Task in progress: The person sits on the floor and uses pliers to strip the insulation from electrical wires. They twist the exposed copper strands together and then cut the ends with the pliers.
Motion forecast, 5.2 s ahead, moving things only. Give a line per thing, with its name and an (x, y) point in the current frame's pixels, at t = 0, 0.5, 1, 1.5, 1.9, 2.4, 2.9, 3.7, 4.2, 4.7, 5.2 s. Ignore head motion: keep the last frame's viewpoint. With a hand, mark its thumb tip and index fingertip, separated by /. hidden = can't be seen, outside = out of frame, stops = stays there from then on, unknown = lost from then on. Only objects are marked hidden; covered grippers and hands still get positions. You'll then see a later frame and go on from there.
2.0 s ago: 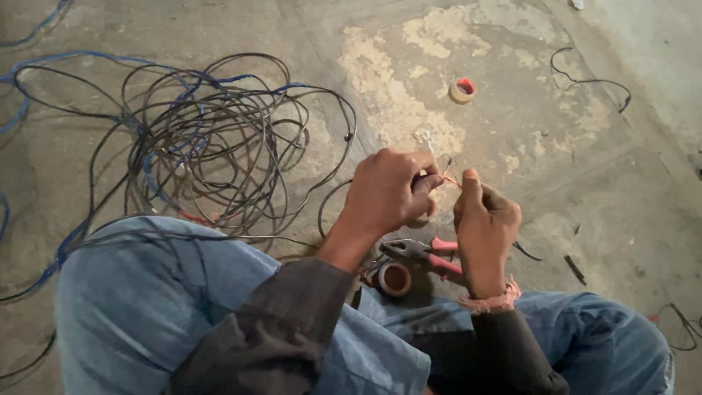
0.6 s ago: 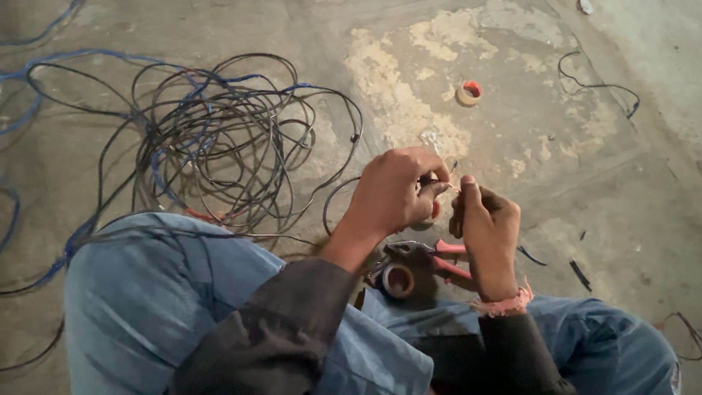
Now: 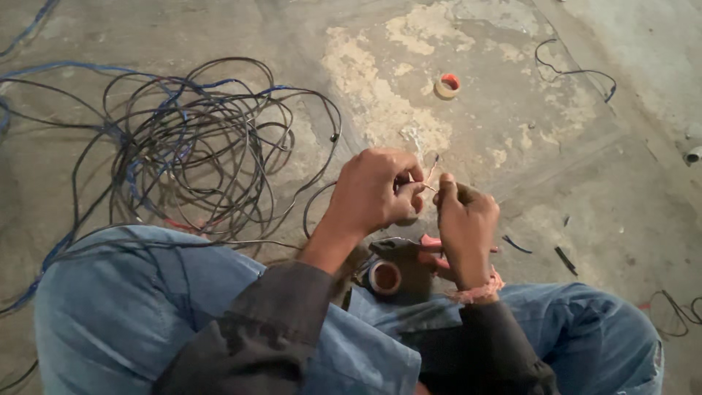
left hand: (421, 189)/(415, 180) (414, 182)/(410, 172) (411, 181)/(408, 174) (407, 182)/(405, 176) (401, 178)/(405, 171) (404, 177)/(409, 173) (403, 180)/(413, 174) (400, 180)/(405, 173) (400, 182)/(413, 173) (399, 177)/(407, 170) (405, 179)/(409, 170)
right hand: (446, 177)/(441, 201) (439, 181)/(441, 183) (442, 180)/(439, 175) (443, 181)/(438, 174) (445, 178)/(443, 167) (444, 179)/(442, 173) (445, 177)/(436, 202) (445, 178)/(439, 202) (447, 172)/(436, 196) (445, 175)/(451, 185) (437, 179)/(445, 188)

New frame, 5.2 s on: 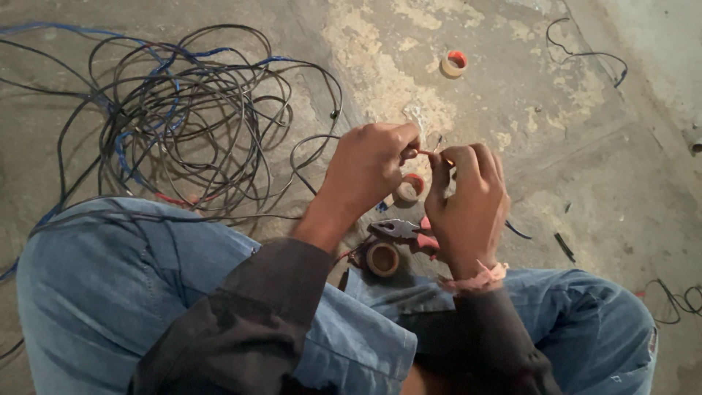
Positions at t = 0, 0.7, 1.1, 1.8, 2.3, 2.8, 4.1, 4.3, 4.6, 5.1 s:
right hand: (438, 158)/(445, 167) (444, 157)/(449, 162) (454, 157)/(441, 181) (447, 154)/(436, 180) (442, 153)/(449, 156) (446, 152)/(439, 174) (449, 146)/(444, 162) (449, 150)/(440, 176) (452, 150)/(448, 157) (450, 159)/(440, 175)

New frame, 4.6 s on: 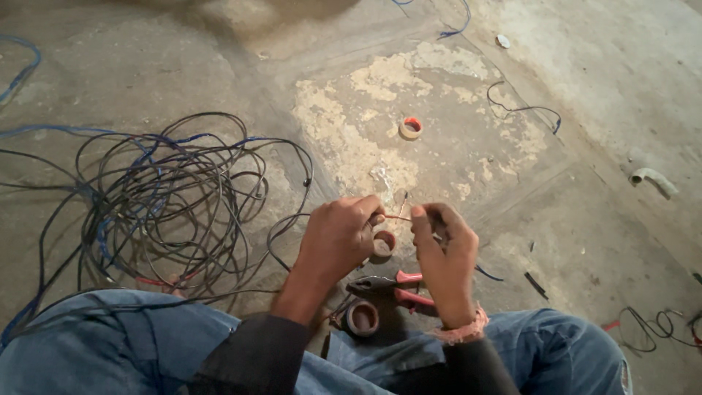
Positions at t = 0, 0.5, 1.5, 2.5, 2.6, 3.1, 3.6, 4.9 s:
left hand: (368, 220)/(375, 215) (379, 223)/(377, 217) (377, 225)/(375, 218) (385, 226)/(379, 221) (375, 223)/(379, 218) (382, 225)/(379, 221) (377, 225)/(377, 220) (369, 225)/(375, 211)
right hand: (419, 209)/(416, 215) (420, 215)/(413, 230) (410, 209)/(406, 236) (418, 210)/(409, 239) (417, 210)/(406, 230) (410, 217)/(413, 225) (405, 222)/(405, 224) (410, 215)/(405, 235)

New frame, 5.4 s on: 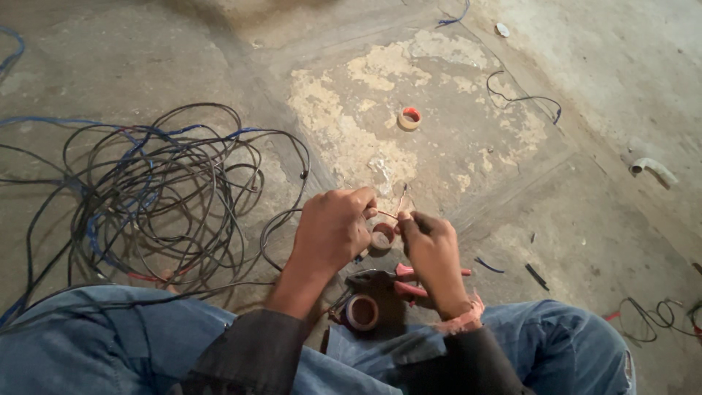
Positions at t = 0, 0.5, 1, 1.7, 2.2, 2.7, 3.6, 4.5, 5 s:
black cable with exposed copper strands: (387, 214) (389, 210) (389, 218) (394, 213) (390, 215) (388, 210) (380, 201) (393, 200) (394, 197)
left hand: (367, 217)/(370, 208) (371, 221)/(372, 210) (376, 223)/(370, 218) (384, 212)/(373, 210) (380, 207)/(372, 207) (374, 213)/(370, 209) (347, 200)/(357, 195) (370, 207)/(365, 201) (375, 202)/(369, 199)
right hand: (405, 217)/(405, 232) (404, 209)/(404, 206) (404, 214)/(399, 218) (407, 211)/(400, 225) (406, 211)/(398, 230) (407, 208)/(396, 222) (402, 210)/(397, 216) (418, 202)/(414, 205) (418, 202)/(412, 207)

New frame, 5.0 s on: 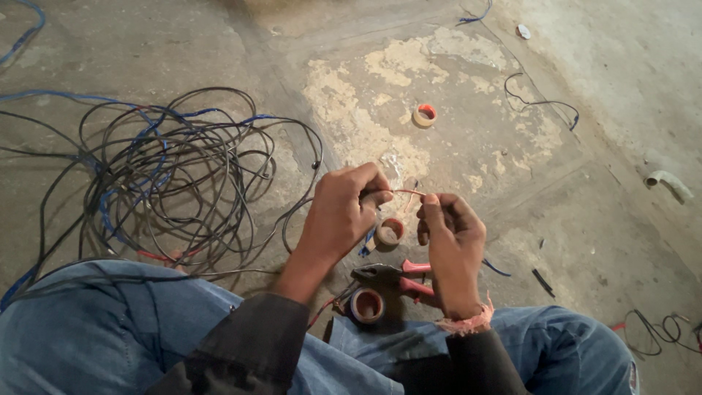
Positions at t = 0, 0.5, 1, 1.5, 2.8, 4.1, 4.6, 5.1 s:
black cable with exposed copper strands: (407, 191) (406, 182) (405, 180) (412, 188) (398, 205) (401, 196) (401, 197) (407, 197)
left hand: (389, 194)/(382, 190) (381, 189)/(379, 184) (376, 188)/(379, 188) (388, 196)/(383, 192) (378, 201)/(381, 199) (368, 199)/(375, 192) (376, 194)/(384, 189) (366, 200)/(383, 191)
right hand: (431, 198)/(424, 202) (427, 204)/(426, 196) (445, 203)/(438, 206) (416, 211)/(412, 208) (409, 209)/(411, 201) (426, 202)/(413, 220) (425, 198)/(425, 211) (441, 192)/(439, 227)

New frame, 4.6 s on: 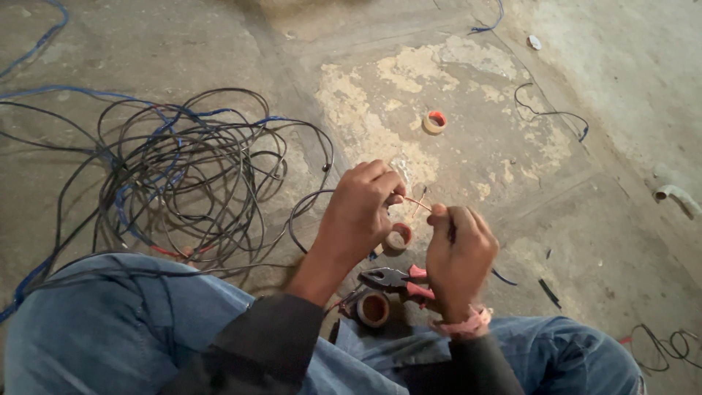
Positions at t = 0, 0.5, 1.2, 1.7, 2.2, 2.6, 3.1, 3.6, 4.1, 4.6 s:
left hand: (391, 199)/(399, 194) (381, 204)/(398, 196) (390, 204)/(400, 204) (395, 215)/(408, 209) (375, 192)/(398, 183) (381, 205)/(399, 196) (379, 201)/(395, 196) (393, 207)/(398, 212) (391, 205)/(401, 207) (378, 197)/(391, 196)
right hand: (439, 204)/(439, 216) (455, 198)/(452, 233) (427, 219)/(437, 201) (454, 201)/(444, 211) (451, 204)/(431, 208) (439, 205)/(446, 211) (444, 207)/(433, 230) (419, 216)/(416, 206) (420, 214)/(407, 223) (429, 211)/(430, 213)

